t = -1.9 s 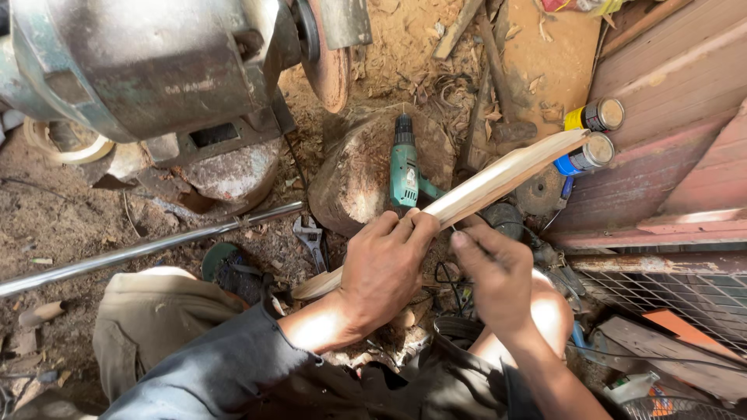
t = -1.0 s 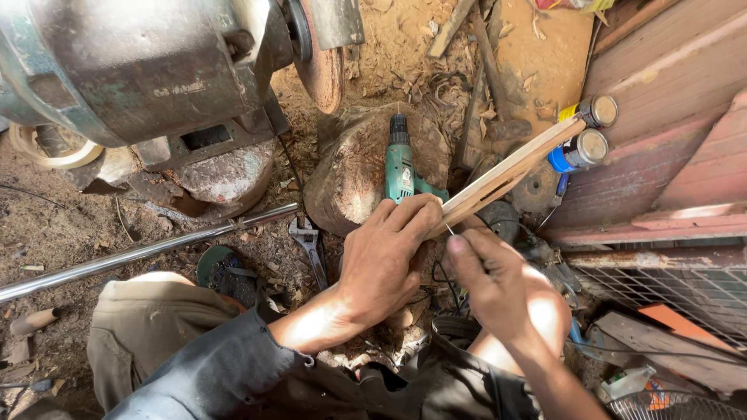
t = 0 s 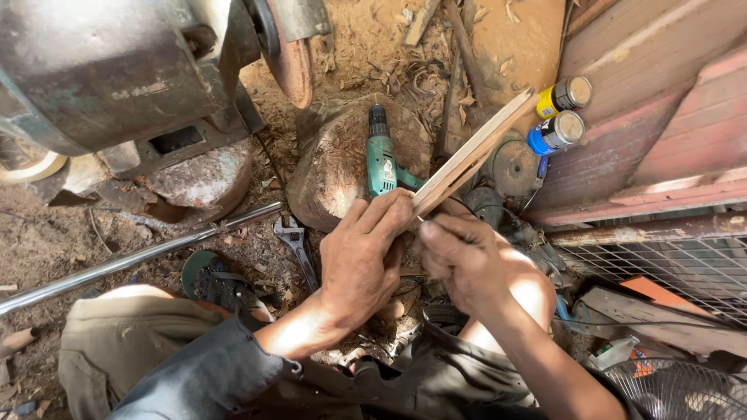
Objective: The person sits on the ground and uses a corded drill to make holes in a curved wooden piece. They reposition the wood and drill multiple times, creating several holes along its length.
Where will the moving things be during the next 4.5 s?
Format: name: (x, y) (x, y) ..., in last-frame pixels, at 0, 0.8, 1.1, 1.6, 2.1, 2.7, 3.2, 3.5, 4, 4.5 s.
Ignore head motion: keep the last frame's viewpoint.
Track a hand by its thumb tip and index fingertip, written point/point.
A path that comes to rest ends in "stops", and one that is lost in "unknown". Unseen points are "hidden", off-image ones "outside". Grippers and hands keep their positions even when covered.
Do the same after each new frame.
curved wooden sheath: (430, 196) (451, 217) (447, 224) (447, 221) (359, 184) (362, 156) (363, 159) (373, 167) (364, 163) (369, 163)
thin metal wire: (421, 219) (447, 252) (446, 260) (448, 213) (451, 164) (421, 133) (384, 103) (387, 113) (408, 94) (417, 95)
blue-handled cutting pliers: hidden hidden hidden hidden hidden hidden hidden hidden (436, 263) (425, 229)
left hand: (405, 232)/(414, 207) (412, 276)/(428, 243) (413, 273)/(427, 242) (408, 268)/(433, 235) (375, 197)/(375, 185) (337, 150)/(336, 146) (334, 154)/(347, 155) (336, 160)/(354, 161) (353, 174)/(354, 162) (358, 181)/(362, 167)
right hand: (426, 224)/(435, 248) (438, 270)/(435, 269) (449, 269)/(452, 269) (444, 268)/(445, 260) (402, 228)/(391, 213) (357, 320)/(347, 305) (361, 328)/(355, 317) (356, 326)/(358, 309) (425, 283)/(444, 269) (431, 259)/(443, 233)

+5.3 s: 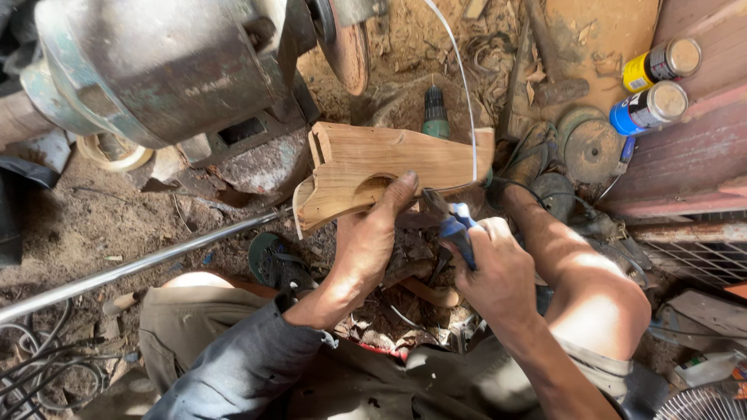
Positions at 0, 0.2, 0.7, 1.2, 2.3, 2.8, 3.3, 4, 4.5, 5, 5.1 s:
curved wooden sheath: (394, 163) (380, 172) (376, 176) (480, 203) (429, 211) (405, 184) (367, 222) (366, 212) stops
green corded drill: (435, 126) (435, 126) (435, 126) (435, 126) (435, 126) (435, 126) (447, 122) (374, 190) (331, 209) (353, 205) (358, 205)
thin metal wire: (466, 87) (449, 103) (477, 200) hidden hidden (490, 217) hidden hidden hidden hidden hidden
blue-handled cutting pliers: (455, 226) (433, 229) (394, 274) hidden hidden hidden hidden (369, 284) stops
left hand: (410, 183)/(409, 172) (397, 185)/(392, 179) (373, 195)/(368, 182) (406, 193)/(426, 183) (431, 182)/(421, 165) (408, 182)/(404, 165) (377, 189)/(369, 187) (374, 200)/(366, 194) stops
right hand: (456, 250)/(469, 238) (441, 260)/(443, 250) (411, 268)/(406, 264) (530, 189)/(518, 170) (447, 214)/(442, 197) (510, 206)/(509, 205) (452, 183)/(464, 140) (480, 228)/(477, 189) (438, 236)/(433, 201) stops

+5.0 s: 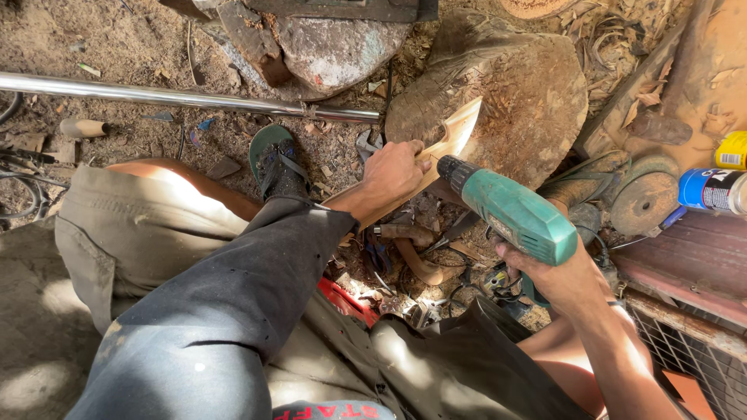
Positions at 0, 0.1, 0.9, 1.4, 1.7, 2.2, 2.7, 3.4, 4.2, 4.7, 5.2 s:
curved wooden sheath: (411, 181) (411, 181) (417, 174) (418, 174) (418, 171) (414, 177) (411, 187) (475, 188) (486, 201) (512, 240) (541, 266)
green corded drill: (514, 213) (514, 214) (505, 208) (501, 209) (504, 208) (518, 216) (560, 153) (516, 159) stops
thin metal wire: hidden hidden hidden hidden hidden hidden hidden hidden hidden (546, 299) (582, 279)
left hand: (431, 165)/(421, 151) (431, 164)/(422, 151) (420, 169)/(419, 153) (421, 167)/(422, 158) (411, 170)/(421, 154) (426, 165)/(419, 157) (432, 153)/(420, 149) (492, 173)/(476, 169) (505, 188)/(484, 179) (547, 230)/(533, 207) (559, 270)/(550, 241)
right hand: (497, 249)/(510, 211) (496, 250)/(512, 212) (493, 243)/(512, 210) (489, 243)/(496, 214) (490, 243)/(506, 215) (501, 257)/(515, 218) (536, 200)/(570, 152) (586, 179)/(589, 172) (580, 184)/(565, 172) (532, 310)/(521, 302) (586, 293)/(599, 287)

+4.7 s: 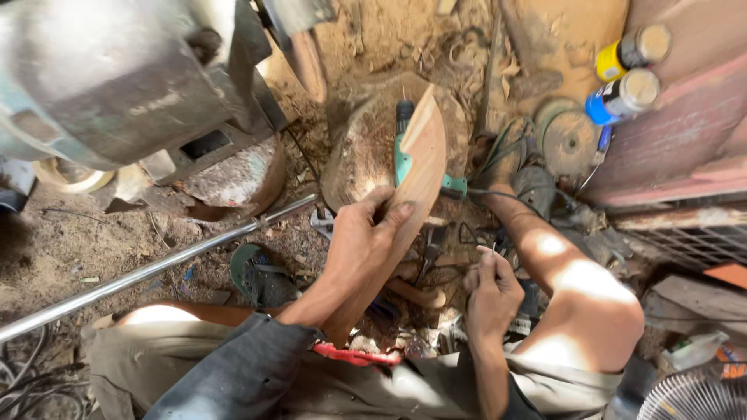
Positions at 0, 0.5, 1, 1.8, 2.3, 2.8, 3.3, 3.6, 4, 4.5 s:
curved wooden sheath: (397, 228) (410, 236) (410, 232) (416, 218) (418, 214) (406, 213) (407, 215) (409, 216) (406, 212) (412, 208)
thin metal wire: (493, 247) (432, 230) (423, 227) (426, 223) (471, 200) (525, 173) (531, 189) (421, 232) (425, 302) (420, 301)
left hand: (409, 208)/(401, 195) (416, 233)/(409, 215) (416, 231)/(410, 215) (417, 234)/(403, 227) (416, 234)/(408, 222) (405, 227)/(398, 211) stops
right hand: (487, 262)/(477, 261) (439, 238)/(446, 228) (431, 238)/(440, 230) (435, 233)/(442, 230) (437, 230)/(440, 223) (432, 246)/(433, 233) (437, 247)/(436, 239) (435, 250)/(435, 247) (431, 238)/(425, 242) (433, 238)/(423, 243)

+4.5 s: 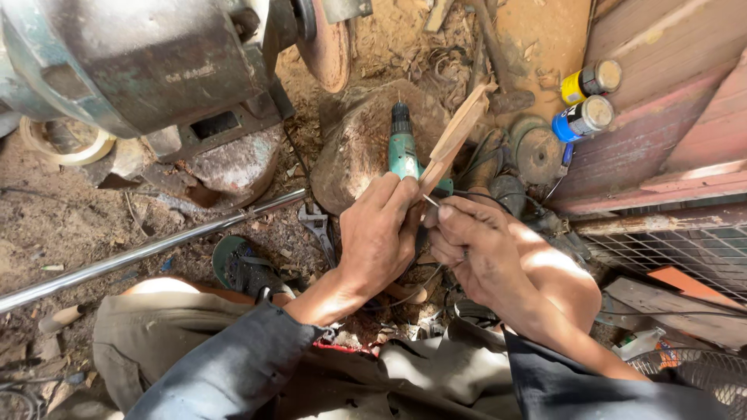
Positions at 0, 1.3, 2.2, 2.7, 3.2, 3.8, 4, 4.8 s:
curved wooden sheath: (426, 187) (436, 207) (432, 207) (381, 206) (402, 164) (408, 172) (400, 175) (424, 176)
thin metal wire: (426, 280) (462, 231) (494, 146) (455, 124) (393, 152) (387, 144) (384, 140) (412, 135)
left hand: (415, 208)/(416, 193) (425, 235)/(426, 203) (414, 229)/(419, 203) (364, 179)/(380, 173) (386, 213)/(391, 173) (397, 189)/(397, 175) (387, 174)/(402, 182) (393, 204)/(406, 190)
right hand: (440, 219)/(429, 225) (471, 239)/(457, 237) (455, 240)/(453, 223) (452, 212)/(436, 202) (467, 241)/(473, 233) (373, 245)/(378, 247) (360, 270)/(364, 276) (442, 299)/(429, 315)

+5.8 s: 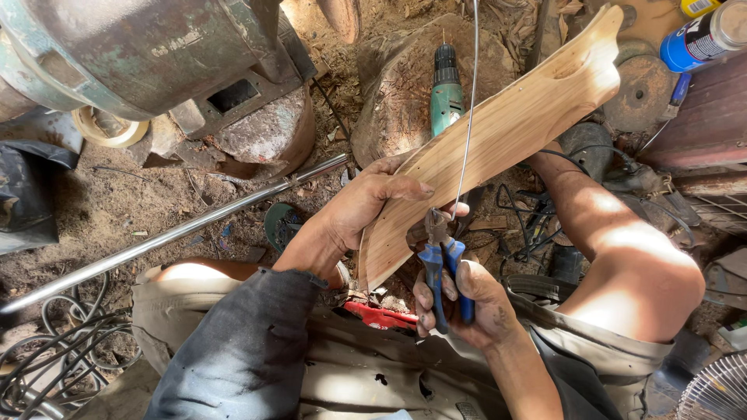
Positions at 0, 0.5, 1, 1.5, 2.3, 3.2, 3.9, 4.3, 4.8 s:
curved wooden sheath: (479, 146) (477, 149) (396, 166) (375, 199) (395, 145) (402, 138) (392, 136) (400, 131) (392, 122)
green corded drill: (446, 107) (446, 107) (446, 107) (446, 107) (519, 74) (469, 168) (464, 162) (491, 148) (477, 158)
thin metal wire: (473, 99) (455, 107) (464, 115) (464, 115) (464, 115) hidden hidden hidden hidden
blue-handled cutting pliers: (442, 262) (435, 259) (444, 264) (331, 267) stops
left hand: (425, 190)/(450, 159) (415, 190)/(437, 159) (376, 181)/(388, 167) (341, 238)/(342, 215) (372, 203)/(371, 182) (374, 164)/(369, 160) (362, 151)/(366, 154) (359, 157)/(372, 172) (360, 148)/(360, 151)
right hand: (472, 264)/(453, 293) (459, 261)/(415, 272) (454, 246)/(447, 272) (432, 248)/(449, 239) (496, 127)/(506, 94) (467, 213)/(464, 183) (463, 208)/(457, 175) (483, 194)/(481, 162) (472, 202)/(469, 167)

